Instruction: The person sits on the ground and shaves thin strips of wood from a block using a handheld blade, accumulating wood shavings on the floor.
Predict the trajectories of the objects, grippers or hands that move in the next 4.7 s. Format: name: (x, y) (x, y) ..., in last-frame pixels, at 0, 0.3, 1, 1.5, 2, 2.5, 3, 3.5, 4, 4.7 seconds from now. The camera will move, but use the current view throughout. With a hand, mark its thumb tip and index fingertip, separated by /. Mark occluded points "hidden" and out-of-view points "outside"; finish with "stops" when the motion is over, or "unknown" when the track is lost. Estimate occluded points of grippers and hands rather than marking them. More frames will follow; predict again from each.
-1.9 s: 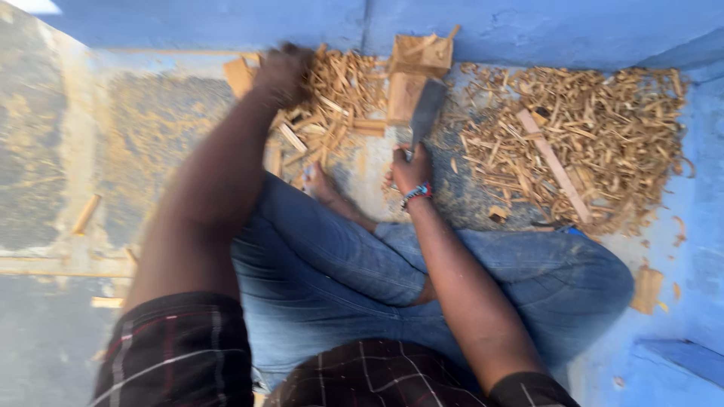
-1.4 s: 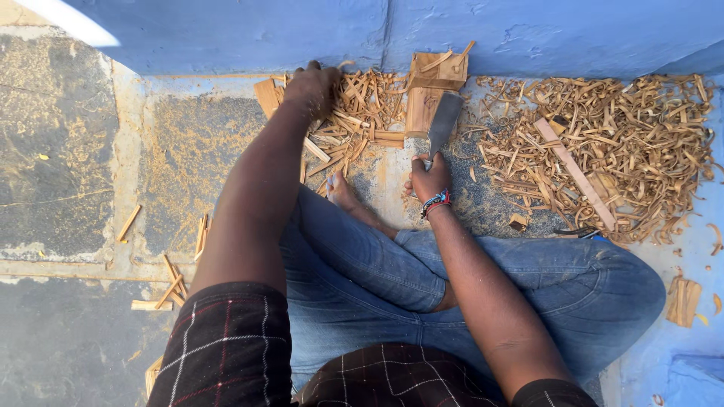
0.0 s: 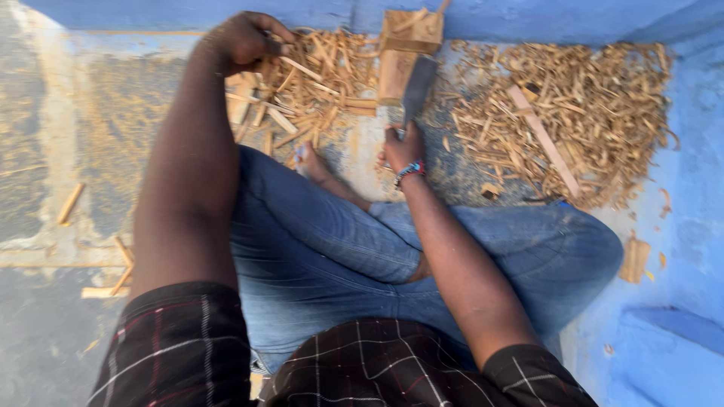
wide flat metal chisel: (414, 101) (412, 97) (408, 102) (407, 100) (406, 101) (408, 100) (427, 104) (417, 103) (424, 120) (415, 114)
thin wood strip: hidden hidden (300, 15) (315, 27) (330, 38) (345, 48) (394, 69) (398, 77) (397, 68) (405, 73)
left hand: (286, 50)/(289, 44) (275, 64)/(284, 36) (295, 31)/(297, 24) (286, 66)/(283, 55) (280, 95)/(279, 89) (338, 60)/(342, 56) (400, 83)/(391, 74) (390, 80)/(401, 71) (400, 96)/(401, 88) (396, 65)/(406, 60)
right hand: (386, 126)/(392, 126) (386, 123)/(392, 123) (383, 128)/(388, 129) (381, 127)/(386, 128) (380, 127)/(386, 128) (382, 122)/(387, 123) (401, 119)/(407, 118) (398, 129)/(402, 125) (412, 146)/(422, 134) (400, 144)/(405, 132)

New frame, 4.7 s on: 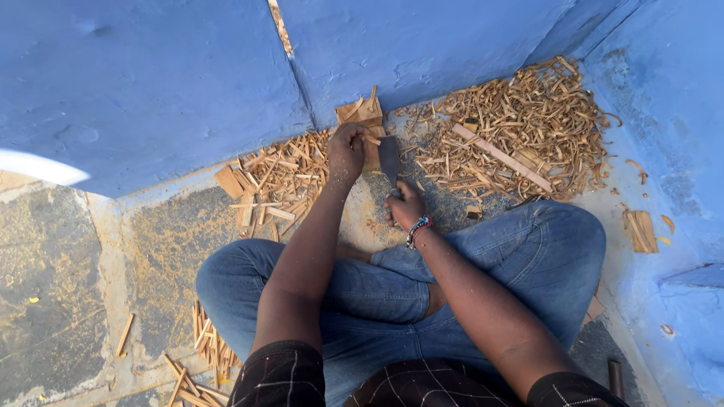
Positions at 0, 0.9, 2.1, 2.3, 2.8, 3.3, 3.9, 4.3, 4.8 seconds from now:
wide flat metal chisel: (390, 167) (391, 168) (394, 170) (397, 173) (385, 181) (381, 180) (376, 163) (380, 159) (377, 154)
left hand: (356, 137)/(363, 131) (374, 167)/(372, 152) (359, 162)/(354, 136) (371, 163)/(365, 170) (385, 184)/(391, 192) (385, 184)/(387, 192) (383, 165)/(384, 177) (383, 163)/(394, 179) (380, 160)/(387, 178)
right hand: (387, 196)/(389, 185) (387, 194)/(387, 185) (394, 190)/(393, 179) (395, 197)/(404, 178) (397, 204)/(388, 196) (395, 207)/(385, 196) (388, 187)/(378, 185) (391, 182)/(385, 175) (389, 180)/(379, 172)

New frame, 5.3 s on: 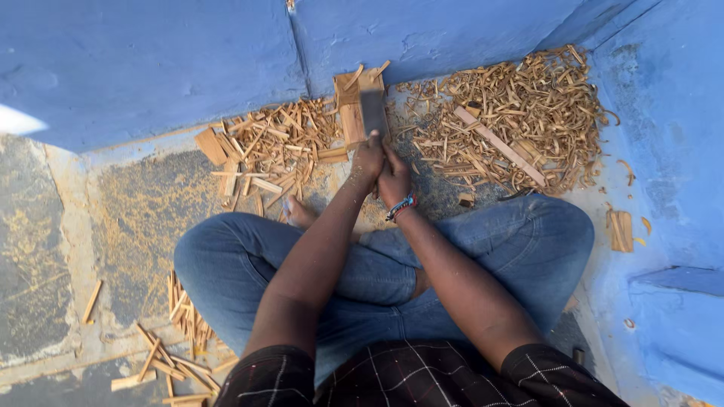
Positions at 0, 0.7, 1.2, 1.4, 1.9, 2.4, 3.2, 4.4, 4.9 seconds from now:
wide flat metal chisel: (374, 122) (378, 160) (369, 155) (368, 148) (363, 133) (405, 130) (408, 132) (393, 145) (380, 158)
thin wood strip: (362, 113) (362, 113) (362, 113) (362, 113) (361, 114) (360, 115) (350, 126) (361, 113) (364, 116)
left hand: (373, 131)/(381, 147) (382, 166)/(391, 178) (372, 158)/(382, 178) (367, 147)/(377, 164) (363, 131)/(371, 146) (363, 142)/(369, 127) (349, 133)/(344, 127) (362, 138)/(365, 118) (379, 160)/(383, 168)
right hand: (382, 157)/(381, 142) (394, 186)/(386, 175) (383, 185)/(377, 170) (376, 171)/(376, 163) (373, 152)/(370, 143) (401, 154)/(404, 143) (403, 152)/(406, 143) (391, 166)/(393, 158) (389, 185)/(383, 176)

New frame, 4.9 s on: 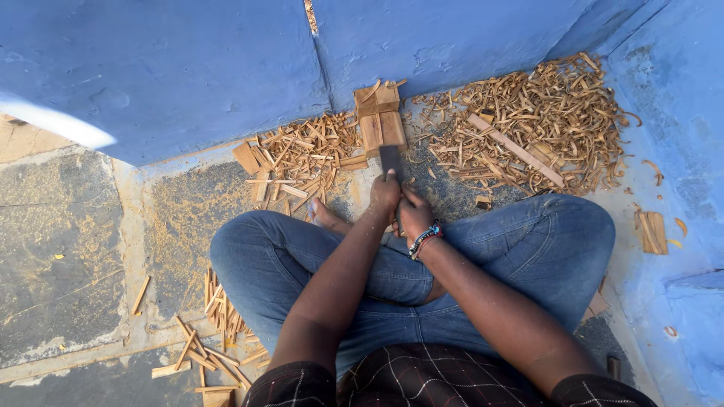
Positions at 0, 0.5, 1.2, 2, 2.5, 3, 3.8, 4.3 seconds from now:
wide flat metal chisel: (391, 168) (382, 168) (380, 156) (385, 142) (412, 136) (403, 146) (395, 157) (382, 163)
left hand: (391, 171)/(395, 179) (383, 171)/(385, 180) (381, 153)/(379, 166) (373, 142)/(370, 150) (378, 149)/(383, 138) (375, 145)/(376, 140) (387, 154)/(398, 174) (381, 162)/(388, 176)
right hand: (399, 194)/(393, 186) (392, 195)/(386, 185) (388, 179)/(382, 175) (391, 162)/(389, 155) (410, 159)/(410, 153) (402, 165)/(400, 159) (400, 183)/(404, 166) (393, 189)/(390, 175)

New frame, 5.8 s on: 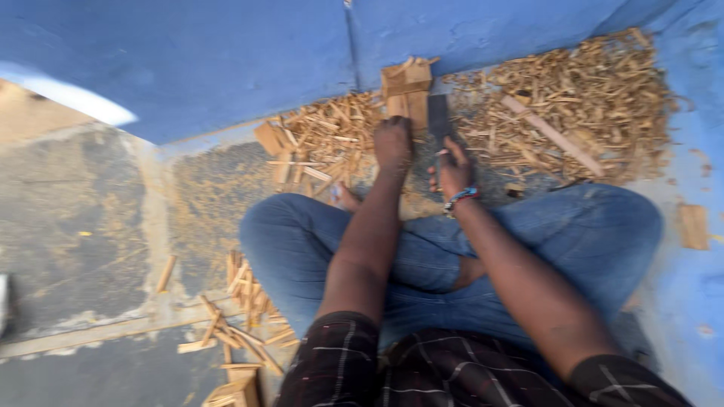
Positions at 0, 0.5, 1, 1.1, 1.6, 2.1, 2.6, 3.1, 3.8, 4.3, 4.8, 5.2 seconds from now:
wide flat metal chisel: (441, 128) (432, 140) (416, 153) (414, 157) (404, 140) (402, 127) (417, 150) (411, 153) (413, 124) (424, 137) (411, 144) (400, 138)
left hand: (405, 131)/(408, 126) (406, 136)/(396, 119) (415, 153)/(421, 161) (413, 156)/(418, 163) (405, 143)/(412, 153) (403, 128)/(408, 142) (419, 152)/(420, 164) (411, 151)/(413, 166) (386, 138)/(386, 151) (400, 140)/(405, 134) (406, 140)/(403, 153) (401, 137)/(399, 151)
right hand: (443, 152)/(446, 138) (435, 161)/(435, 149) (427, 180)/(423, 167) (425, 180)/(422, 168) (418, 166)/(412, 155) (415, 151)/(410, 138) (433, 177)/(426, 165) (425, 177)/(419, 165) (418, 153)/(419, 139) (429, 162)/(431, 148) (422, 169)/(420, 156) (413, 162)/(409, 152)

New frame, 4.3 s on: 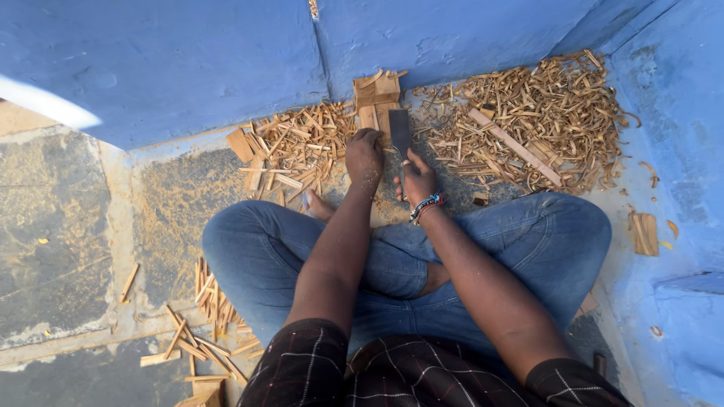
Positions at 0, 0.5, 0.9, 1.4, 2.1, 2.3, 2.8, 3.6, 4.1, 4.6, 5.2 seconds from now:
wide flat metal chisel: (400, 140) (388, 146) (378, 141) (375, 133) (404, 145) (400, 152) (396, 159) (386, 145) (412, 120) (419, 131) (401, 141)
thin wood strip: (374, 119) (376, 114) (376, 114) (377, 117) (379, 121) (377, 119) (380, 116) (377, 117) (377, 128) (401, 126) (403, 105)
left hand: (377, 142)/(382, 137) (384, 142)/(381, 155) (379, 139)/(378, 154) (377, 131)/(379, 157) (378, 143)/(380, 139) (378, 143)/(381, 132) (377, 144)/(382, 127) (382, 151)/(378, 120) (378, 140)/(370, 131) (384, 119)/(391, 111) (405, 113)/(396, 81)
right hand: (405, 164)/(407, 151) (398, 171)/(396, 158) (390, 164)/(386, 154) (387, 156)/(384, 145) (406, 165)/(408, 154) (404, 171)/(405, 159) (403, 180)/(402, 169) (390, 157)/(391, 149) (409, 148)/(411, 138) (414, 154)/(416, 145) (398, 159)/(400, 149)

